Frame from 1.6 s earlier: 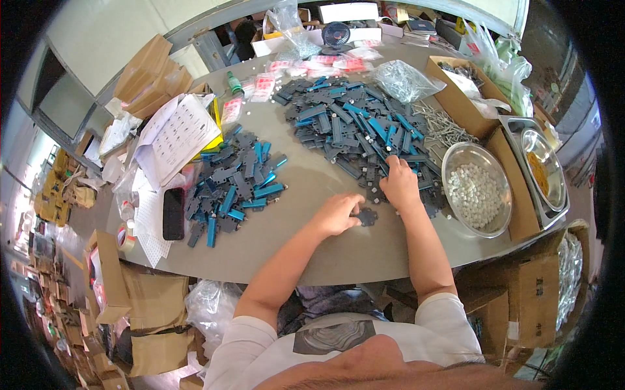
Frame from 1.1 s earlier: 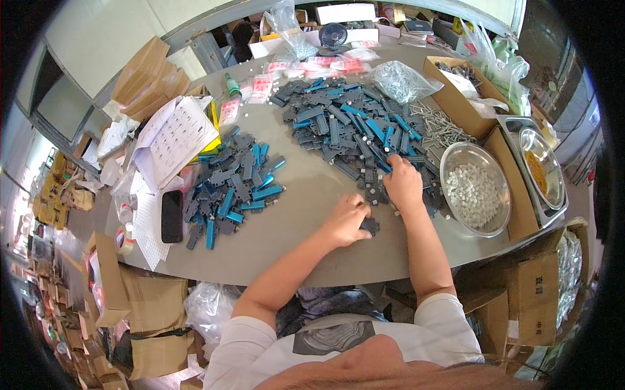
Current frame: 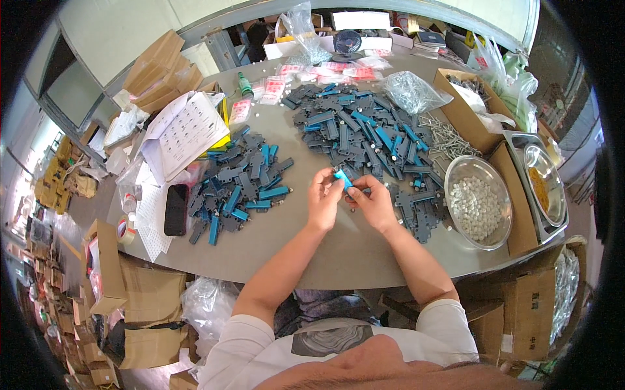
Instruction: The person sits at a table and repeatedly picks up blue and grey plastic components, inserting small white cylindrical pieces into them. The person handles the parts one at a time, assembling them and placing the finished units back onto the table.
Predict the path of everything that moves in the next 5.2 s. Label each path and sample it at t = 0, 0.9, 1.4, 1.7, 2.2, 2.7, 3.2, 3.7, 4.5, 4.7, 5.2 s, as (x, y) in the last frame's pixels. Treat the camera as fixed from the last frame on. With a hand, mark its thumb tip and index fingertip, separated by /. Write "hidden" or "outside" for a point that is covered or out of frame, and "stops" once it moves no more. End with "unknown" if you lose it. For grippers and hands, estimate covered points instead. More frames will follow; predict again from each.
blue and grey plastic component: (353, 175) (353, 175) (344, 181) (336, 188) (329, 189) (331, 183) (334, 182) hidden hidden hidden hidden
grey plastic housing: hidden hidden (371, 181) (377, 180) (364, 172) (338, 180) (339, 181) hidden hidden hidden hidden
grey plastic housing: hidden hidden hidden hidden hidden hidden hidden hidden (335, 180) (351, 178) (341, 178)
left hand: (338, 181)/(334, 170) (273, 162)/(261, 155) (351, 194)/(353, 185) (336, 191)/(335, 180) (325, 172)/(337, 179) (320, 170)/(342, 173) (326, 173)/(343, 171) (279, 160)/(284, 158) (341, 181)/(337, 173) (349, 188)/(350, 174) (346, 182)/(347, 175)
right hand: (349, 190)/(352, 187) (373, 182)/(382, 174) (373, 189)/(376, 179) (380, 186)/(384, 174) (371, 183)/(372, 167) (349, 189)/(349, 190) (343, 194)/(347, 198) (413, 172)/(415, 160) (371, 177)/(367, 167) (368, 175)/(363, 168) (358, 182)/(356, 177)

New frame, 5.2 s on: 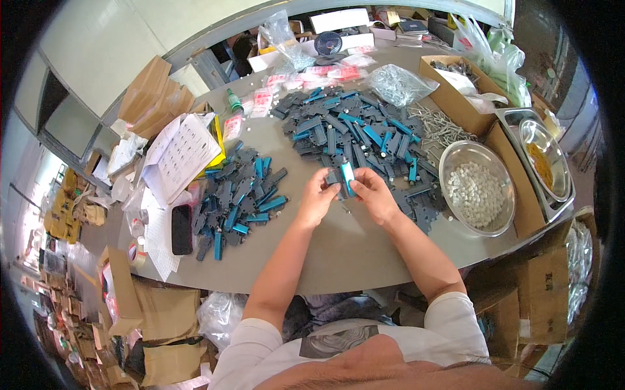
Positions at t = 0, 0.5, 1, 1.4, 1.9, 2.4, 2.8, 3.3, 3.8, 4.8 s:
blue plastic component: (348, 178) (342, 177) (332, 179) (289, 165) hidden hidden hidden hidden hidden hidden
grey plastic housing: (335, 181) (338, 180) (334, 178) (287, 162) hidden hidden hidden hidden hidden hidden
blue plastic component: hidden hidden hidden hidden hidden (387, 159) (363, 164) (366, 162) (358, 164) (341, 179)
left hand: (340, 185)/(340, 178) (341, 184)/(337, 169) (325, 170)/(324, 168) (278, 165)/(280, 173) (331, 180)/(324, 163) (335, 181)/(330, 171) (313, 176)/(316, 170) (346, 192)/(350, 180) (331, 185)/(339, 176) (341, 181)/(337, 164)
right hand: (351, 184)/(349, 179) (346, 188)/(353, 184) (340, 194)/(347, 197) (370, 173)/(376, 161) (397, 163)/(407, 155) (386, 160)/(388, 157) (369, 169)/(369, 159) (372, 166)/(372, 158) (363, 174)/(369, 171) (349, 188)/(355, 183)

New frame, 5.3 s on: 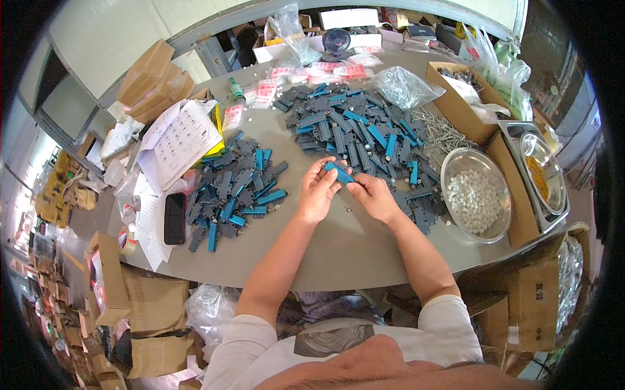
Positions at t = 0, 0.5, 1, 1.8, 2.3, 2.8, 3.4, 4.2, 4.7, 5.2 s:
blue plastic component: (339, 174) (350, 164) (346, 174) (338, 176) (337, 175) hidden hidden hidden hidden hidden
blue and grey plastic component: hidden hidden hidden hidden hidden (326, 172) (325, 174) (340, 179) (343, 179) (279, 148)
grey plastic housing: hidden hidden hidden hidden hidden hidden (395, 151) (349, 176) (347, 177) (283, 145)
left hand: (334, 170)/(334, 159) (334, 172)/(334, 158) (343, 180)/(340, 156) (332, 171)/(336, 161) (331, 168)/(337, 161) (241, 159)/(224, 180) (320, 189)/(319, 175) (336, 182)/(342, 170) (335, 177)/(338, 172) (280, 159)/(276, 153)
right hand: (348, 188)/(352, 185) (352, 181)/(353, 175) (348, 189)/(354, 179) (347, 188)/(353, 182) (347, 188)/(354, 191) (394, 167)/(401, 151) (389, 160)/(394, 147) (357, 178)/(359, 172) (359, 175)/(364, 180) (388, 164)/(393, 154)

